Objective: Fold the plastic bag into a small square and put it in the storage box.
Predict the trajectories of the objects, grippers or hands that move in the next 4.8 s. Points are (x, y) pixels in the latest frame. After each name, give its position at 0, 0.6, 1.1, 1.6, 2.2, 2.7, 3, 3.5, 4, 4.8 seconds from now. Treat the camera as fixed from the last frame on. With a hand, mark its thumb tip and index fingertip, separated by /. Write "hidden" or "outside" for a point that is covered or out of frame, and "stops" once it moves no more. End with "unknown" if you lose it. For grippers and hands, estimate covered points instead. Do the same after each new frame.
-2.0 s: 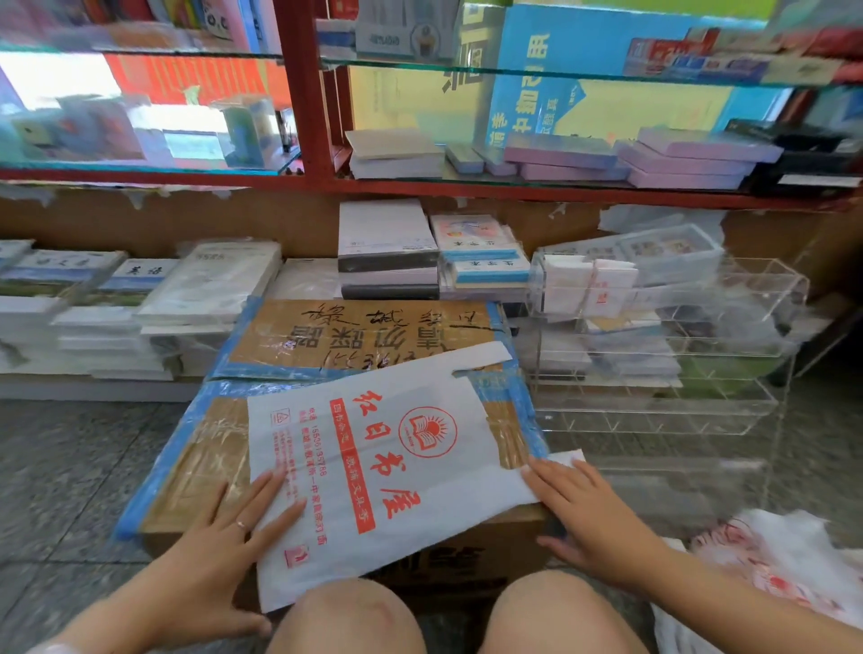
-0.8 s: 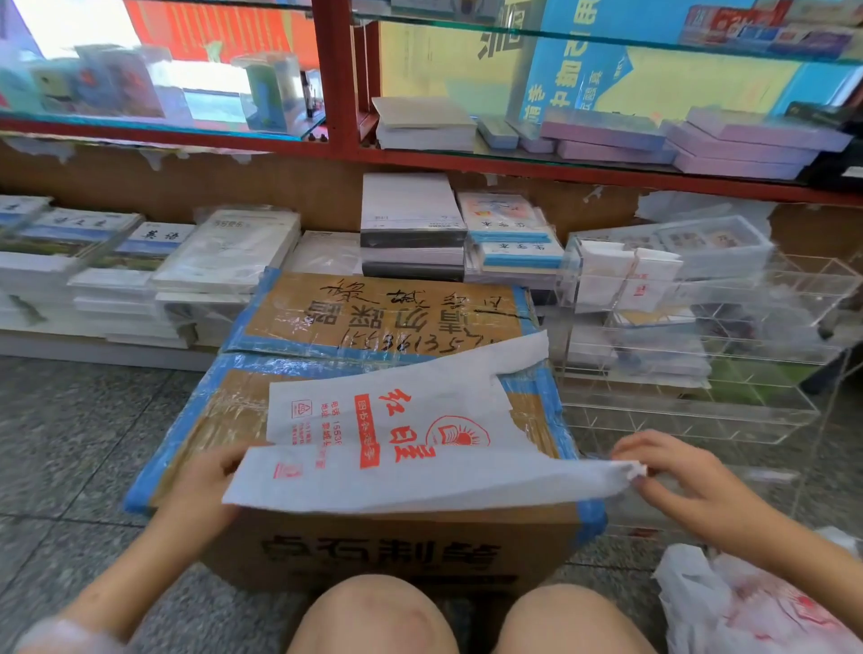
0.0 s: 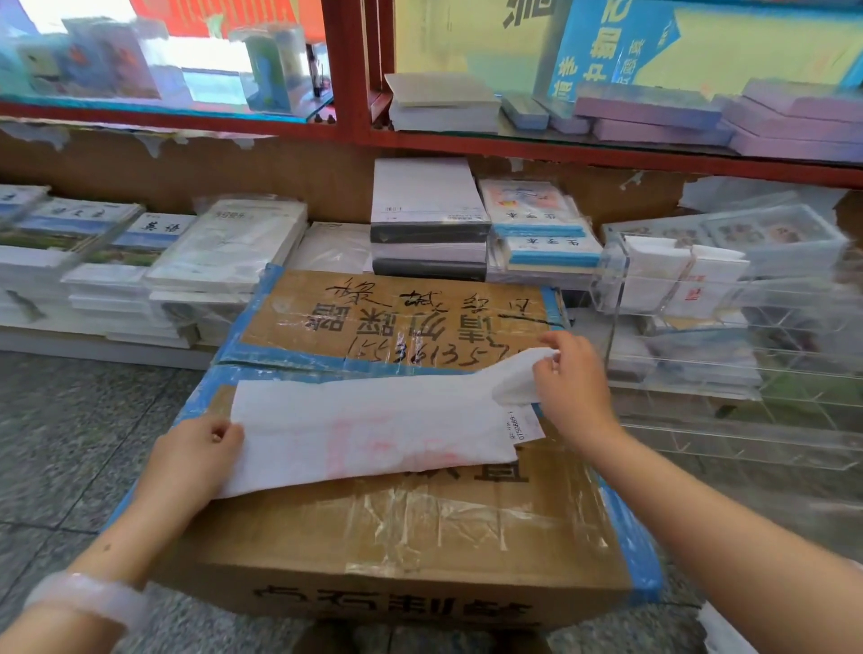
white plastic bag with red print: (384, 427) (380, 448) (372, 452) (383, 462) (385, 486) (374, 439) (376, 436) (378, 436) (385, 437) (387, 445)
left hand: (231, 420)/(237, 451) (243, 417)/(246, 438) (298, 405)/(295, 384) (289, 431)/(263, 388) (261, 532)/(274, 506) (227, 450)/(240, 463) (222, 448)/(227, 462) (228, 444)/(213, 396) (313, 434)/(303, 381) (318, 478)/(302, 475)
right hand: (547, 352)/(540, 330) (372, 436)/(370, 392) (381, 450)/(373, 397) (435, 444)/(422, 389) (505, 529)/(485, 489) (484, 422)/(497, 432) (484, 393)/(488, 398) (349, 472)/(330, 432) (391, 458)/(366, 409) (418, 567)/(399, 468)

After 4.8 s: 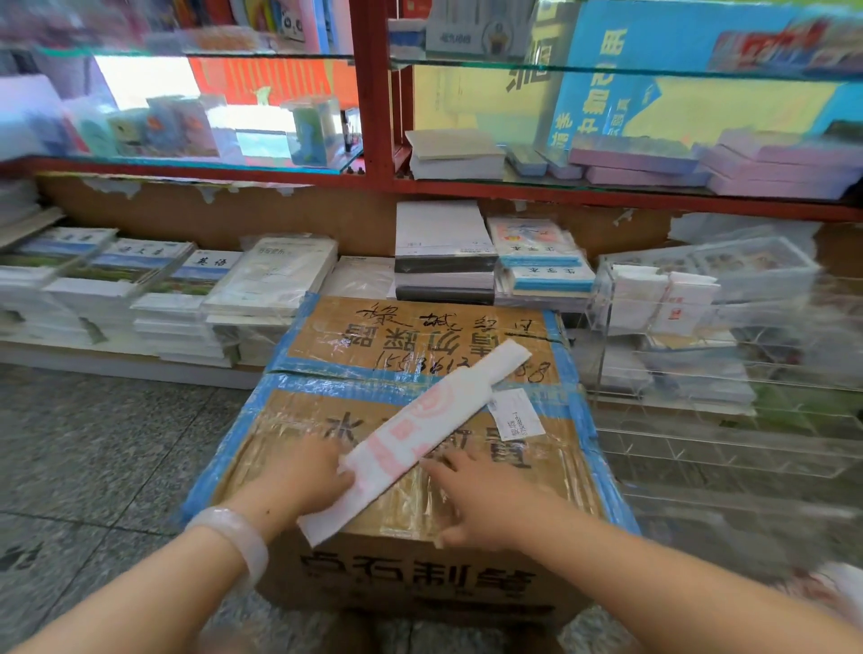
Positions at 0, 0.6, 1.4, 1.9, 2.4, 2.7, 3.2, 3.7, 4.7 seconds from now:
white plastic bag with red print: (411, 434) (437, 484) (452, 446) (440, 467) (450, 463) (458, 461) (427, 454) (451, 466) (446, 452)
left hand: (356, 460)/(342, 459) (429, 508)/(439, 442) (410, 439)/(409, 461) (416, 432)/(412, 428) (449, 520)/(422, 469) (415, 619)/(437, 481) (403, 485)/(400, 461) (419, 493)/(439, 465) (426, 443)/(423, 466)
right hand: (438, 531)/(421, 454) (436, 477)/(420, 478) (506, 438)/(488, 449) (451, 463)/(425, 426) (484, 445)/(457, 408) (518, 416)/(514, 387) (458, 509)/(431, 430) (466, 485)/(436, 460) (432, 435)/(412, 408)

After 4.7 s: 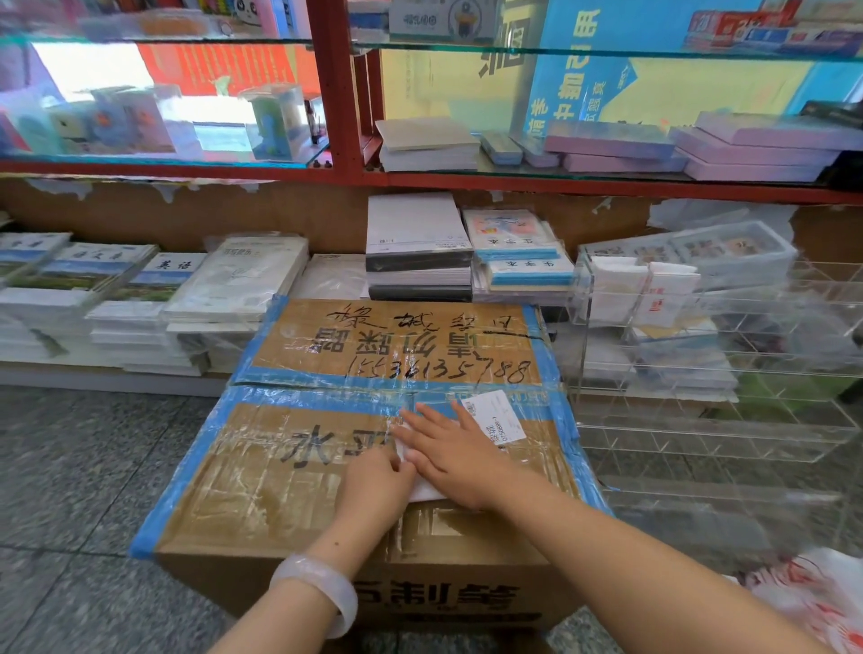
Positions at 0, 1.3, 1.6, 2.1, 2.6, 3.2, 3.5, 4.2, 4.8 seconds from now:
white plastic bag with red print: (421, 465) (432, 484) (433, 467) (449, 401) (588, 392) (700, 231) (677, 266) (675, 262) (669, 263)
left hand: (401, 455)/(397, 482) (419, 468)/(404, 439) (416, 439)/(420, 447) (436, 386)/(422, 363) (564, 373)/(561, 360) (534, 357)/(555, 354) (526, 366)/(548, 364) (548, 368)/(571, 365) (599, 360)/(622, 359)
right hand: (404, 449)/(385, 418) (412, 444)/(421, 441) (421, 422)/(421, 374) (487, 472)/(456, 434) (621, 420)/(602, 403) (710, 228)/(698, 233) (689, 261)/(674, 266) (649, 274)/(644, 255) outside

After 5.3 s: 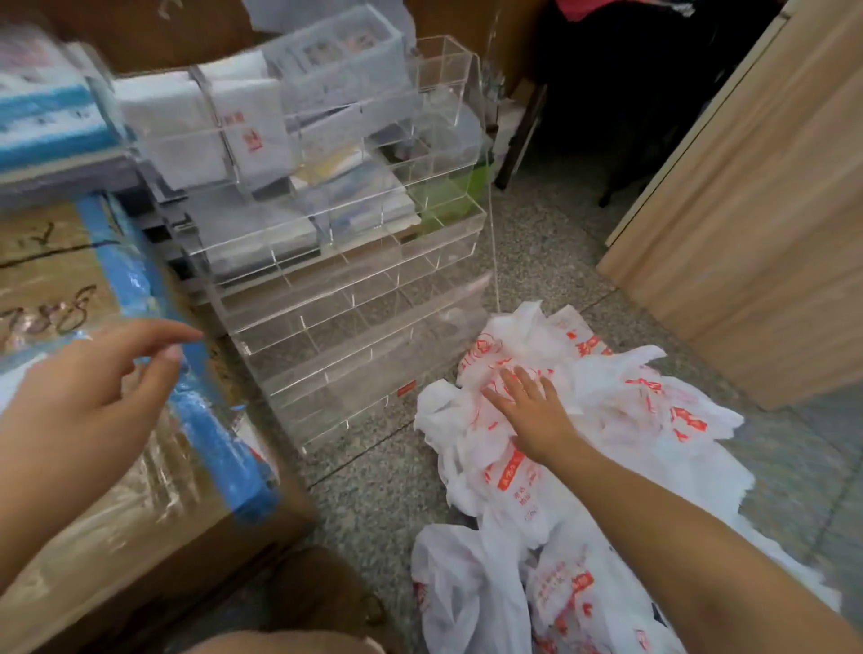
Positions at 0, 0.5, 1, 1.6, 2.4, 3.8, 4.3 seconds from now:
white plastic bag with red print: (512, 371) (513, 394) outside outside hidden outside outside
left hand: (181, 366)/(210, 352) (165, 346)/(192, 348) outside outside outside outside outside
right hand: (517, 425)/(488, 380) (530, 292)/(519, 292) unknown

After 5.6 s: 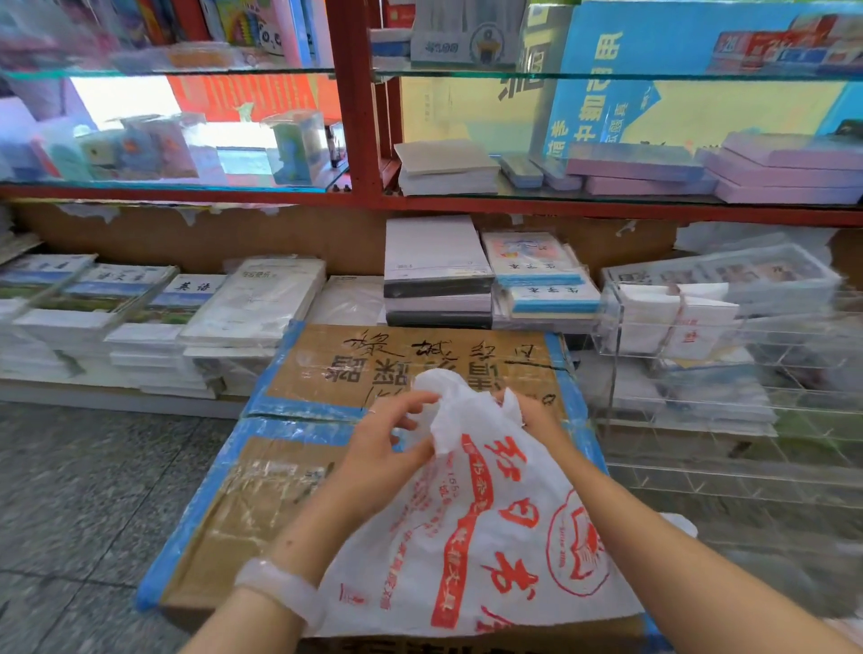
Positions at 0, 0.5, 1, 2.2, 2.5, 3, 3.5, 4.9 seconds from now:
white plastic bag with red print: (479, 526) (491, 538) (485, 536) (464, 502) (440, 505) (446, 498) (443, 519) (449, 501)
left hand: (445, 430)/(450, 390) (473, 447)/(483, 410) (424, 431)/(431, 433) (316, 411)/(325, 394) (359, 432)/(353, 411) (389, 460)/(347, 405) (393, 435)/(377, 392) (353, 582)/(345, 495)

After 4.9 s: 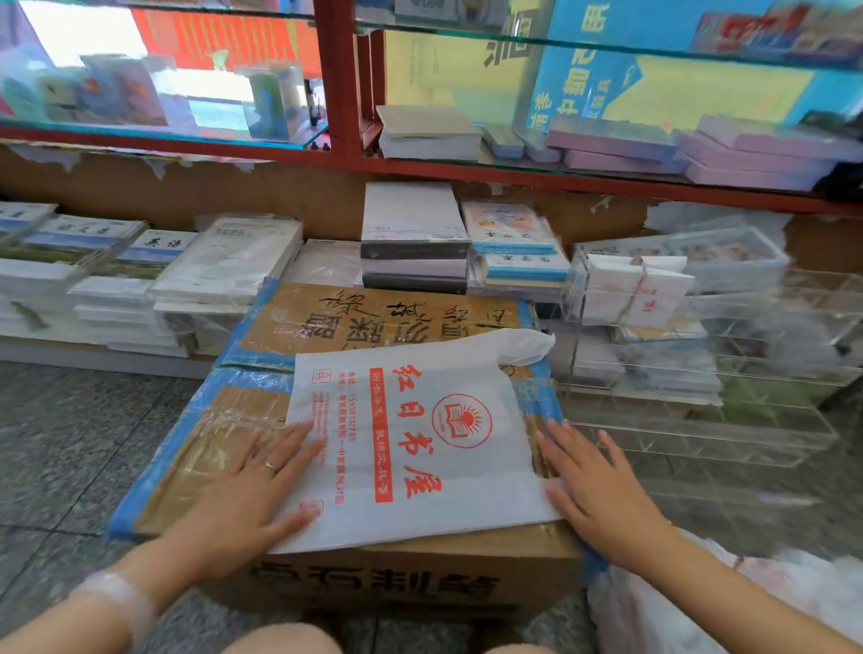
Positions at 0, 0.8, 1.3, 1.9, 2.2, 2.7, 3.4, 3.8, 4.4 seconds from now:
white plastic bag with red print: (415, 445) (399, 422) (372, 408) (369, 410) (374, 414) (409, 463) (398, 438) stops
left hand: (321, 512)/(316, 440) (285, 438)/(283, 455) (260, 409)/(256, 421) (343, 380)/(332, 345) (322, 403)/(302, 368) (328, 452)/(315, 413) (290, 511)/(300, 464) (275, 426)/(285, 433) (272, 443)/(256, 400)
right hand: (538, 486)/(536, 444) (554, 414)/(552, 418) (463, 341)/(455, 332) (367, 430)/(349, 392) (408, 392)/(394, 361) (504, 427)/(499, 383) (498, 428)/(496, 440) (487, 406)/(502, 423) (366, 454)/(348, 411)

